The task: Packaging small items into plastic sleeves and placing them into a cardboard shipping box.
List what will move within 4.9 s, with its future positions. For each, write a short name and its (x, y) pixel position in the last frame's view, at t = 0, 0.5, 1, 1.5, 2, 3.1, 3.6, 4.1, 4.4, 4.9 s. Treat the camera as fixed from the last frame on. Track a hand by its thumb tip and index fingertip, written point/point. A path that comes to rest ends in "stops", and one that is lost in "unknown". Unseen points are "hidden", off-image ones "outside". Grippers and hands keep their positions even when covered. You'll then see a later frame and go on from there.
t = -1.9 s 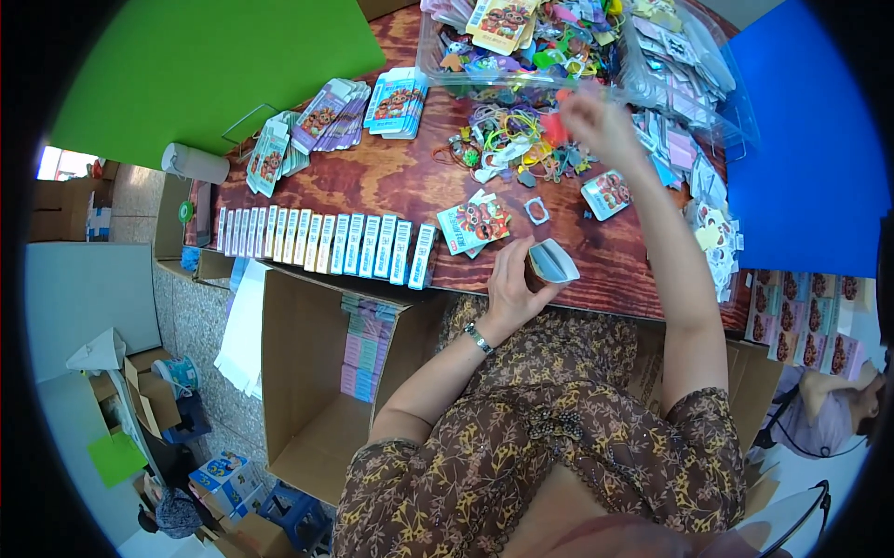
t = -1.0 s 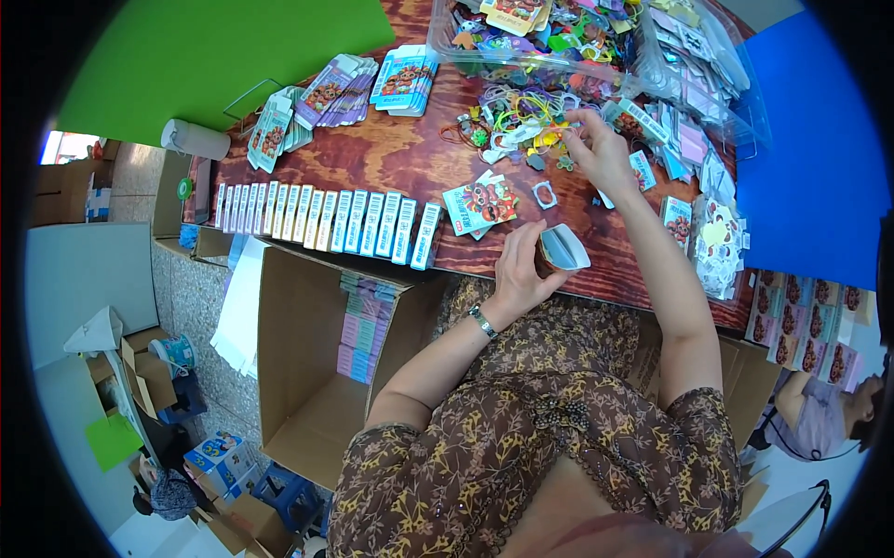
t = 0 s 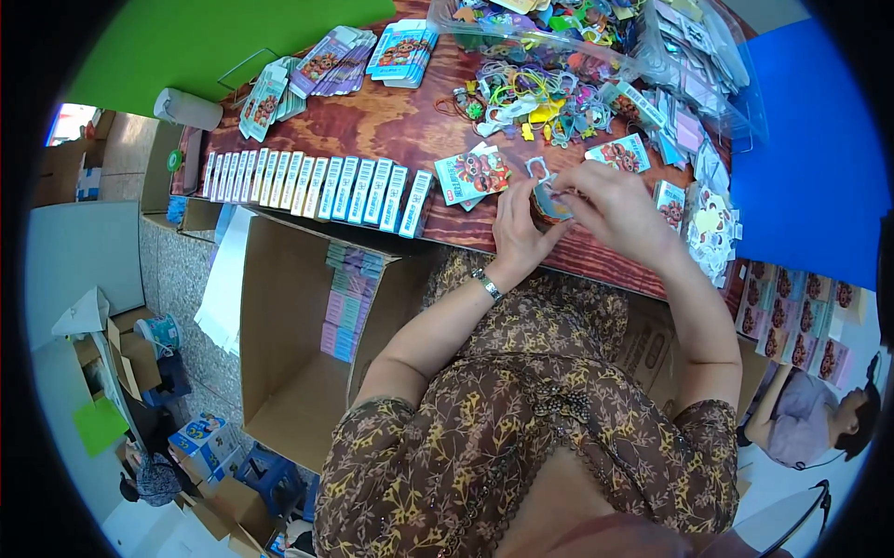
teal cartoon carton: (550, 204) (548, 202) (557, 204) (566, 213) (566, 224) (564, 217) (566, 224) (571, 227) (566, 211) (504, 198)
left hand: (567, 223)/(536, 178) (560, 222)/(533, 179) (565, 223)/(530, 176) (543, 230)/(548, 202) (547, 237)/(549, 222) (550, 231)/(539, 212) (548, 235)/(553, 221) (541, 239)/(554, 229) (545, 227)/(554, 210) (534, 233)/(545, 217)
right hand: (569, 198)/(562, 183) (565, 213)/(555, 187) (573, 233)/(578, 214) (581, 232)/(575, 213) (581, 239)/(575, 223) (581, 236)/(569, 217) (585, 246)/(569, 231) (585, 244)/(581, 230) (579, 224)/(577, 212) (591, 179)/(580, 151)

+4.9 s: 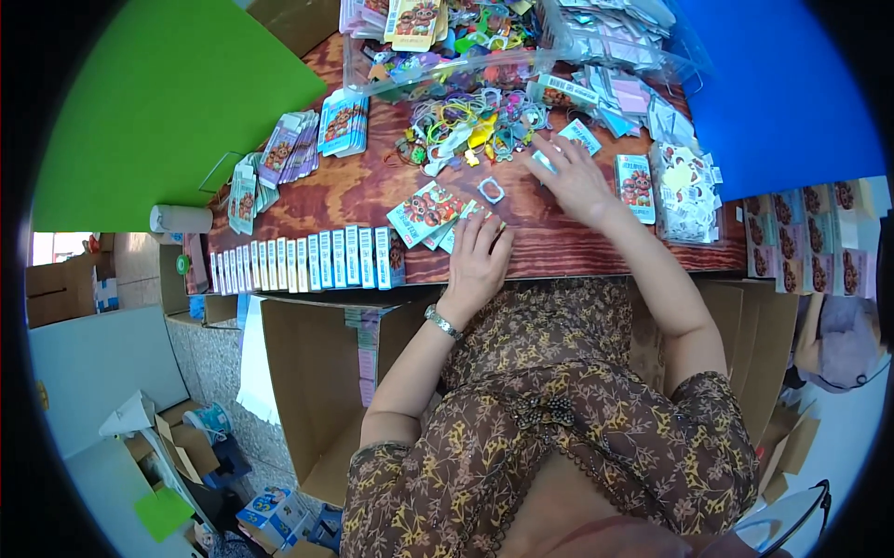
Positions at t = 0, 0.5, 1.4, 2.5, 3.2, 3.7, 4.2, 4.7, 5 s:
teal cartoon carton: (570, 144) (560, 152) (555, 215) (548, 222) stops
silver foil card packet: hidden hidden (607, 120) (569, 210) (552, 222) stops
left hand: (507, 249)/(510, 232) (551, 234)/(546, 203) (561, 235)/(537, 194) (554, 236)/(526, 193) stops
right hand: (547, 180)/(525, 157) (569, 168)/(532, 138) (626, 126)/(625, 121) (602, 209)/(594, 192) (670, 185)/(671, 175) (673, 180)/(684, 172) (684, 173)/(690, 168) (681, 207)/(688, 198) (685, 208)/(694, 209)

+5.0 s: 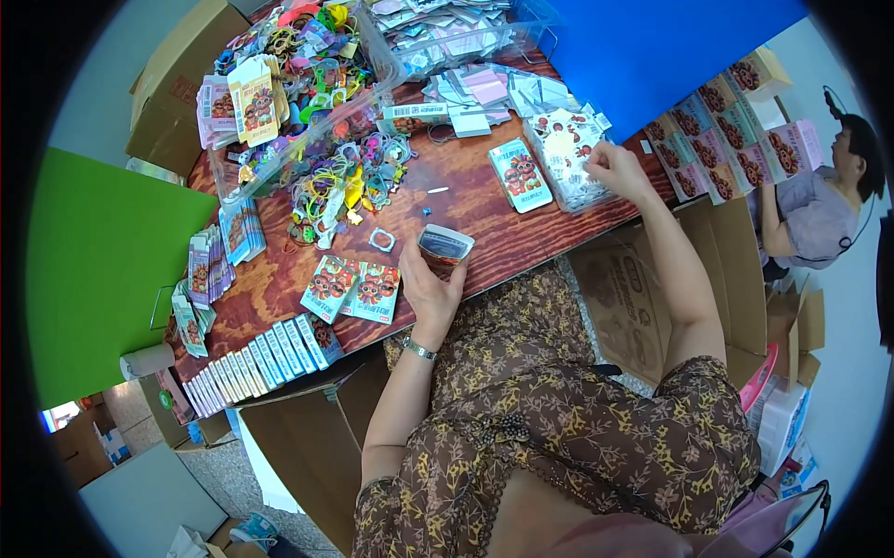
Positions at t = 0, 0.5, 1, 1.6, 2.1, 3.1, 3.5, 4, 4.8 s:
teal cartoon carton: (444, 248) (446, 247) (449, 240) (451, 236) (464, 274) (454, 280) (455, 274) (438, 248) (443, 238)
small white-framed square charm: (381, 240) (381, 240) (381, 240) (381, 240) (382, 241) (415, 216) hidden hidden hidden
yellow charm hair tie: hidden hidden hidden hidden hidden hidden (377, 208) (416, 244) hidden
white cartoon sticker: hidden (566, 152) (562, 134) (439, 224) hidden hidden hidden hidden hidden
left hand: (463, 257)/(413, 231) (464, 257)/(415, 230) (464, 256)/(418, 227) (468, 252)/(422, 221) (474, 283)/(427, 254) (466, 289)/(417, 262) (465, 283)/(416, 256) (459, 253)/(409, 230) (465, 255)/(410, 231)
right hand: (585, 168)/(595, 165) (564, 168)/(567, 156) (560, 150)/(564, 146) (455, 239)/(441, 224) (391, 237)/(372, 232) (402, 210)/(401, 201) (385, 211)/(374, 199) (435, 249)/(408, 233) (464, 247)/(456, 228)

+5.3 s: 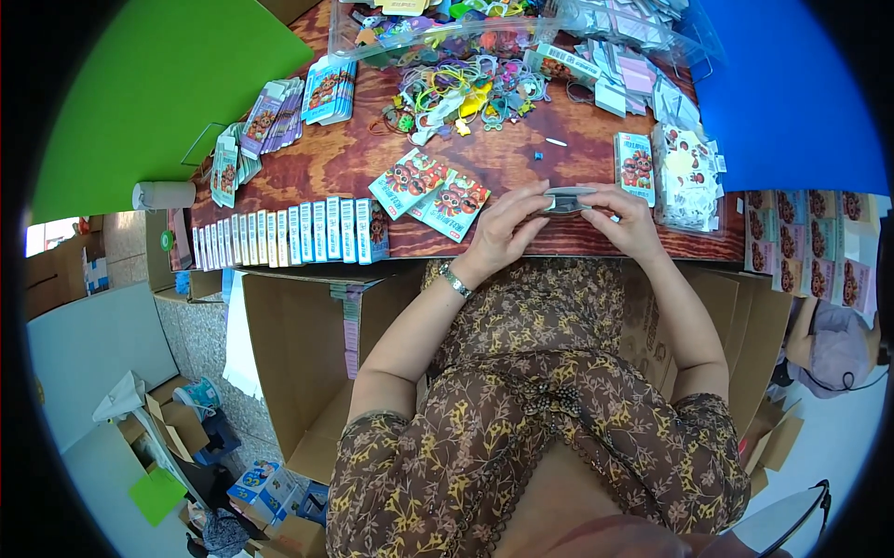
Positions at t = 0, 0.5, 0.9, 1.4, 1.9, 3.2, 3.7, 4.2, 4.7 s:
teal cartoon carton: (564, 201) (567, 200) (559, 196) (560, 202) (565, 203) (459, 207) stops
teal cartoon carton: (634, 167) (634, 167) (634, 167) (634, 167) (634, 167) (590, 173) (510, 182) (515, 183) (521, 186)
left hand: (542, 221)/(545, 198) (541, 211)/(545, 197) (542, 210)/(541, 194) (541, 214)/(552, 201) (549, 219)/(553, 205) (560, 221)/(544, 163) (507, 203)/(511, 169) (479, 193)/(532, 158) (485, 195)/(535, 167)
right hand: (586, 214)/(580, 198) (585, 188)/(578, 185) (580, 204)/(571, 190) (583, 218)/(569, 202) (589, 217)/(585, 202) (603, 207)/(593, 174) (554, 252)/(554, 225) (562, 217)/(578, 196) (560, 225)/(573, 204)

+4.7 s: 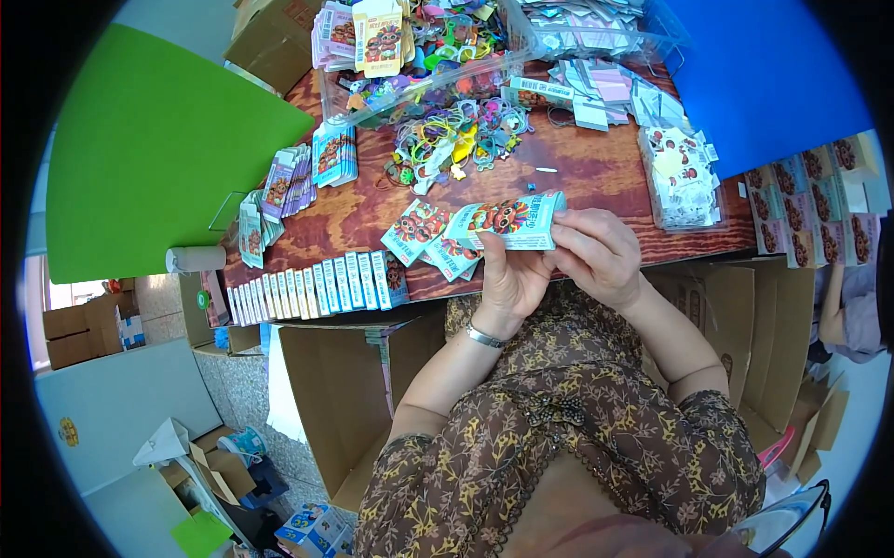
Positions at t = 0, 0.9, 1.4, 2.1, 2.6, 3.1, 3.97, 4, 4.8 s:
teal cartoon carton: (506, 222) (551, 231) (548, 231) (542, 216) (555, 222) (544, 221) stops
pink and silver card packet: (590, 113) (590, 113) (590, 112) (570, 217) (565, 215) (561, 215) (553, 218) stops
left hand: (475, 235)/(522, 200) (572, 248)/(534, 200) (568, 245)/(532, 200) (563, 232)/(525, 187) stops
right hand: (550, 250)/(554, 229) (596, 206)/(592, 178) (600, 133)/(593, 117) (607, 209)/(591, 186) (597, 208)/(575, 188) (593, 211)/(587, 195) (574, 239)/(564, 211) (583, 229)/(574, 201) (672, 188)/(680, 181)

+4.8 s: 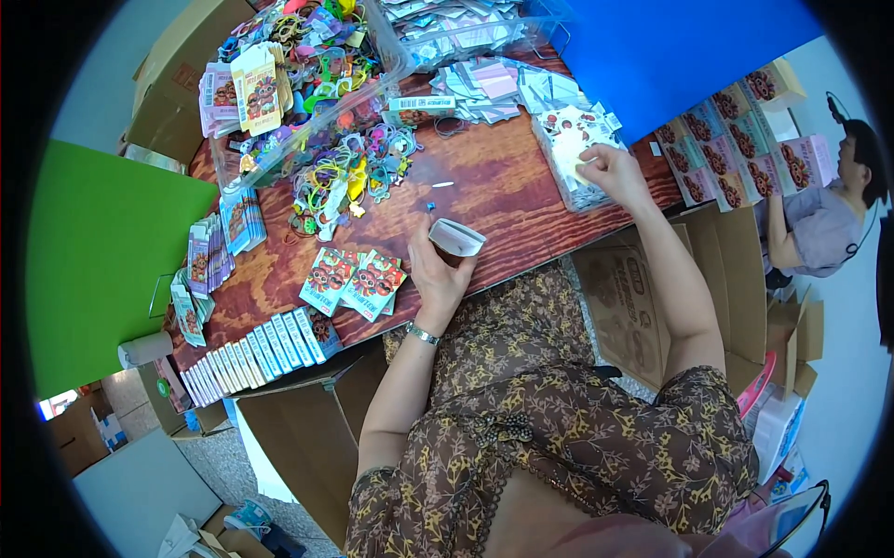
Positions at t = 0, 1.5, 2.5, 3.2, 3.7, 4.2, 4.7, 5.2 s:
teal cartoon carton: (454, 241) (463, 221) (474, 246) (479, 244) (475, 244) (476, 257) (477, 257) (473, 249)
yellow-backed cartoon sticker: (571, 149) (531, 169) hidden hidden hidden hidden hidden hidden
teal charm hair tie: hidden hidden hidden (372, 179) (414, 207) (414, 207) (449, 190) (470, 179)
light blue hair tie: hidden hidden (390, 186) (390, 186) (461, 185) (447, 207) stops
left hand: (473, 247)/(425, 215) (476, 238)/(431, 206) (483, 259)/(439, 224) (485, 259)/(442, 223) (483, 257)/(441, 223) (484, 267)/(443, 234) stops
right hand: (580, 168)/(587, 159) (527, 173)/(523, 162) (412, 181)/(408, 177) (418, 173)/(400, 167) (450, 154)/(440, 151) (472, 141)/(463, 136) (464, 188)/(463, 175) (467, 159)/(464, 152)

